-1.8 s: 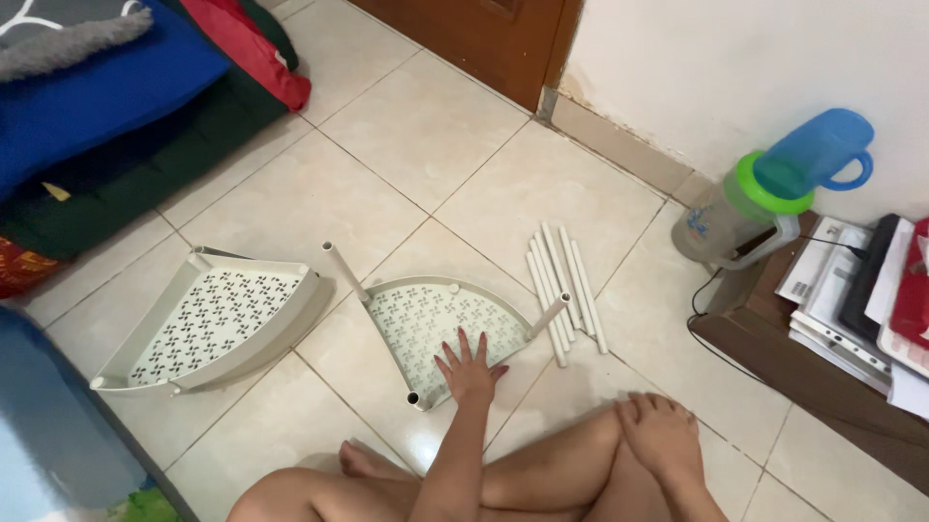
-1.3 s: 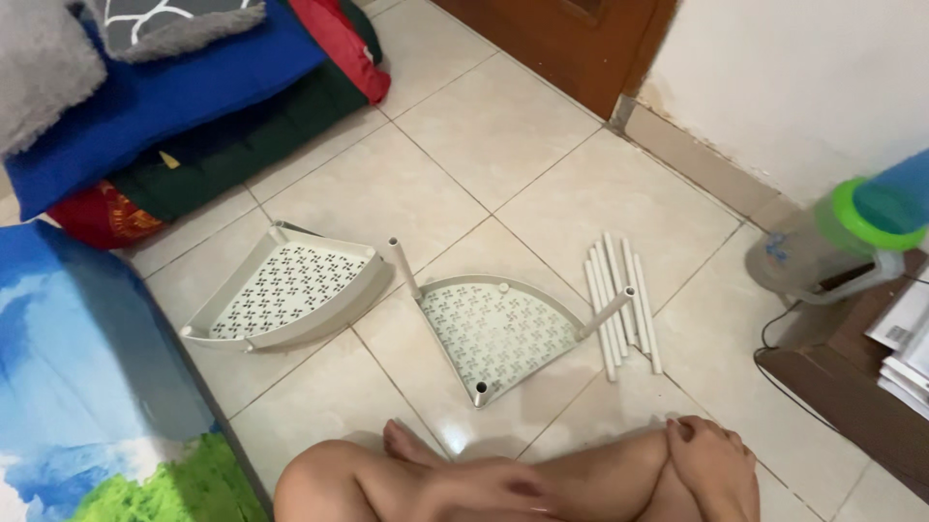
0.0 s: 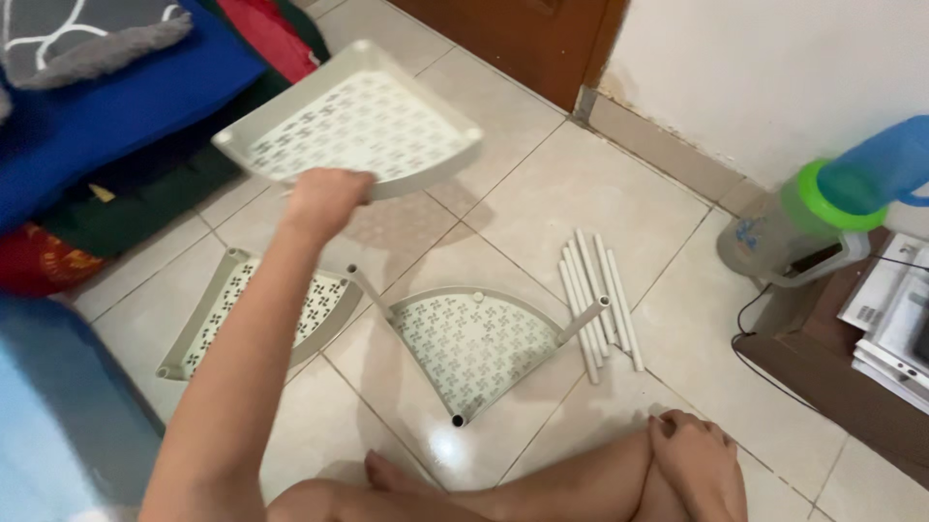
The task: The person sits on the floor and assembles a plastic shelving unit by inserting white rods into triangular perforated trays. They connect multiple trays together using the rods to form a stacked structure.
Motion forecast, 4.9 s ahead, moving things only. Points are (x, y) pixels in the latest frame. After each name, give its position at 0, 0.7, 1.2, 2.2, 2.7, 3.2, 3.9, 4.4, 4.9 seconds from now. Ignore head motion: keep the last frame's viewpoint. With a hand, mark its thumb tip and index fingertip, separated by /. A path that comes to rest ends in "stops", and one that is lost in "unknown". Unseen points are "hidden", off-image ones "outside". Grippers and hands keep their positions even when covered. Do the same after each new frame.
perforated corner tray: (353, 128) (478, 221) (472, 232) stops
perforated corner tray: (254, 312) (254, 312) (254, 312) (206, 199) (473, 172) (490, 264) (474, 304) (521, 327) (527, 324)
left hand: (356, 193)/(363, 194) (480, 258)/(483, 261) (339, 176)/(329, 175) (291, 236)/(277, 238) (494, 277)/(501, 274) (436, 279)/(385, 231) (403, 305)/(356, 262) (335, 280)/(371, 284) (423, 368)/(442, 343)
right hand: (656, 421)/(664, 420) (652, 411)/(665, 406) (650, 421)/(662, 415) (478, 325)/(473, 291) (566, 210)/(570, 190) (574, 283)/(571, 264) (561, 347)/(569, 299) (642, 295)/(614, 277) (717, 191)/(619, 217)

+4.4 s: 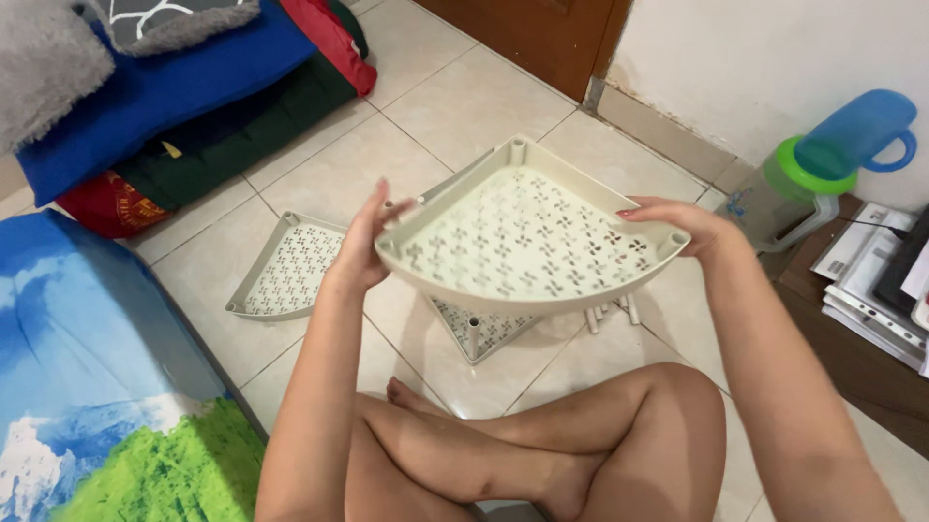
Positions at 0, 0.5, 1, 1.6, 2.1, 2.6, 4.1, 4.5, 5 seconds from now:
perforated corner tray with upright rods: (482, 328) (482, 328) (482, 328) (482, 328) (482, 328) (482, 328) (482, 328) (507, 318) (498, 310)
perforated corner tray: (530, 232) (535, 220) (489, 180) (500, 193) (492, 210) (490, 228) (494, 234) (502, 229) (505, 226)
left hand: (386, 190)/(409, 207) (452, 253)/(466, 248) (497, 255)/(472, 236) (459, 272)/(448, 252) (458, 294)/(447, 276) (465, 305)/(457, 293) (498, 328)/(479, 309) (443, 309)/(459, 309) (434, 299)/(449, 307)
right hand: (628, 214)/(608, 210) (685, 123)/(612, 155) (566, 196)/(588, 178) (578, 191)/(568, 184) (544, 166)/(539, 158) (540, 181)/(533, 174) (550, 189)/(545, 183) (555, 198)/(549, 188) (589, 227)/(587, 217)

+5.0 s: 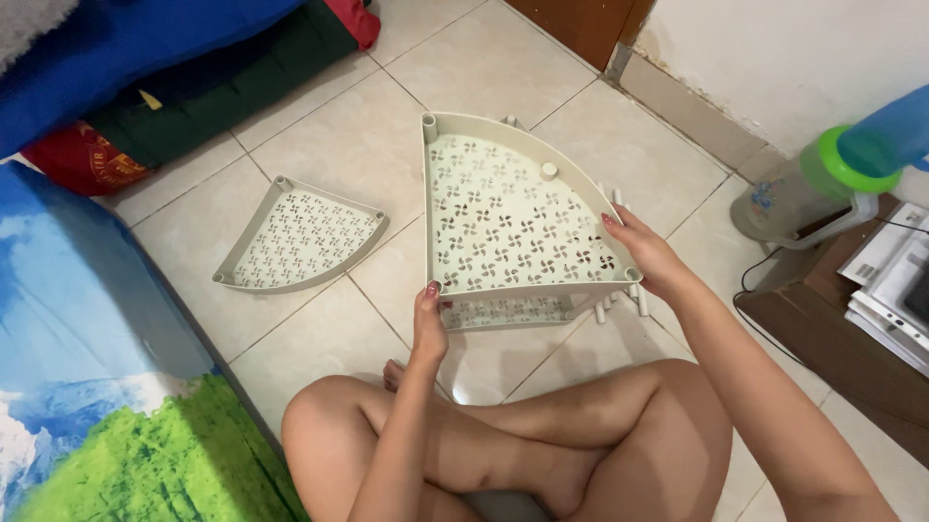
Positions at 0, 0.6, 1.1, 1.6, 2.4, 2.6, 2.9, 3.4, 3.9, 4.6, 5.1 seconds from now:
perforated corner tray: (515, 215) (519, 215) (518, 221) (514, 215) (503, 213) (499, 207) (497, 210) (494, 206) (488, 200) (494, 202) (521, 212)
left hand: (431, 287)/(446, 295) (433, 280)/(450, 294) (428, 281)/(444, 286) (458, 321)/(427, 311) (607, 296)/(601, 279) (603, 301)/(600, 284) (598, 297)/(593, 280) (591, 297)/(586, 284) (598, 298)/(594, 273) (426, 299)/(420, 276) (448, 295)/(446, 286)
right hand: (607, 221)/(602, 209) (614, 217)/(604, 208) (628, 248)/(605, 233) (620, 291)/(599, 271) (584, 224)/(587, 209) (583, 220)/(579, 205) (582, 225)/(578, 208) (580, 223)/(577, 211) (521, 267)/(540, 203) (525, 306)/(504, 258) (518, 309)/(500, 246)

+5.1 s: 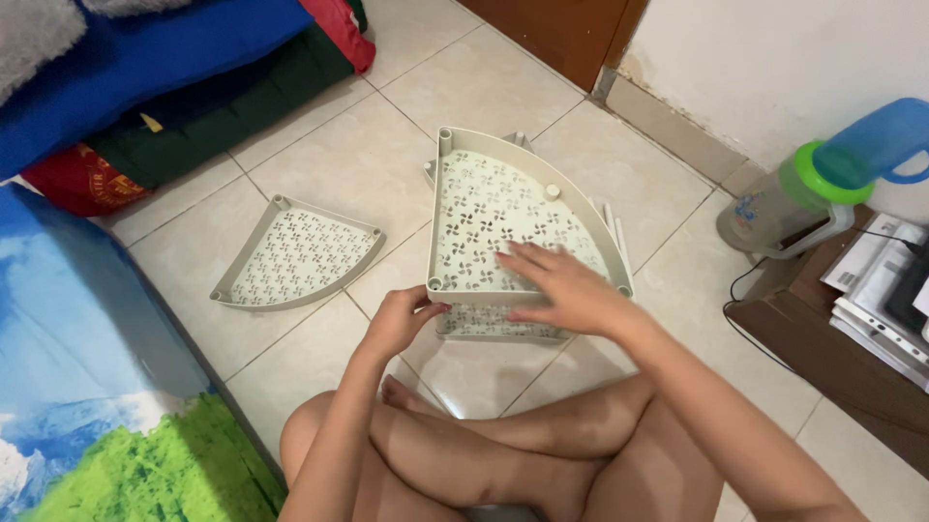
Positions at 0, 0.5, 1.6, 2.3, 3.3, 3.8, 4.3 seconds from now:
perforated corner tray with upright rods: (491, 322) (491, 322) (491, 322) (516, 306) (517, 389) (523, 339) (458, 329)
perforated corner tray: (515, 228) (519, 228) (522, 203) (519, 204) (482, 227) (476, 222) (447, 223)
white plastic rod: hidden (588, 311) (588, 311) (600, 295) hidden hidden hidden
left hand: (445, 309)/(443, 300) (445, 310)/(434, 308) (455, 285)/(454, 281) (449, 251)/(434, 241) (531, 301)/(524, 244) (462, 310)/(462, 267) (558, 302)/(550, 236)
right hand: (514, 321)/(496, 260) (439, 313)/(417, 276) (459, 282)/(461, 269) (619, 225)/(623, 218) (521, 359)/(518, 335) (582, 259)/(599, 225) (562, 292)/(565, 281)

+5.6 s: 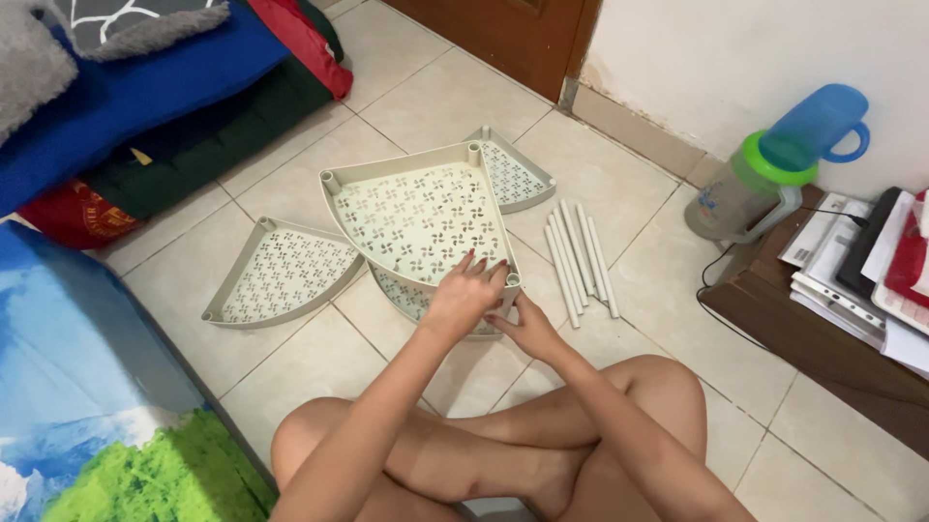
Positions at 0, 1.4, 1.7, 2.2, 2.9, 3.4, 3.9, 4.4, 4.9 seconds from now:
perforated corner tray with upright rods: (409, 302) (412, 303) (428, 312) (419, 305) (473, 334) (469, 332) stops
perforated corner tray: (421, 220) (412, 226) (424, 228) (420, 223) (458, 252) (473, 254) (468, 255) (465, 249) (473, 250)
left hand: (494, 302)/(500, 266) (569, 256)/(543, 167) (584, 300)/(584, 242) (591, 228)/(577, 160) (466, 205)/(435, 164) (385, 215)/(375, 247) stops
right hand: (493, 320)/(499, 298) (491, 307)/(492, 318) (488, 301)/(497, 273) (487, 304)/(483, 296) (531, 324)/(523, 319) (565, 165)/(573, 141) (421, 2)/outside (435, 123)/(434, 111) (527, 210)/(536, 162)

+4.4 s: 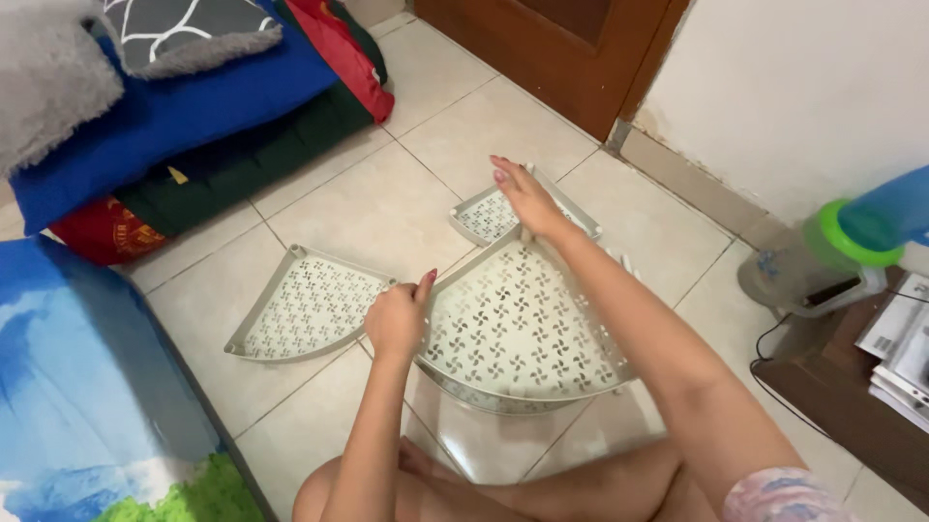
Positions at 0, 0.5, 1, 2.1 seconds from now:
white plastic rod: (679, 371) (679, 371) (679, 371) (725, 328)
right hand: (493, 180)/(490, 164) (600, 299)/(613, 244) (665, 279)/(644, 268) (688, 371)/(672, 360)

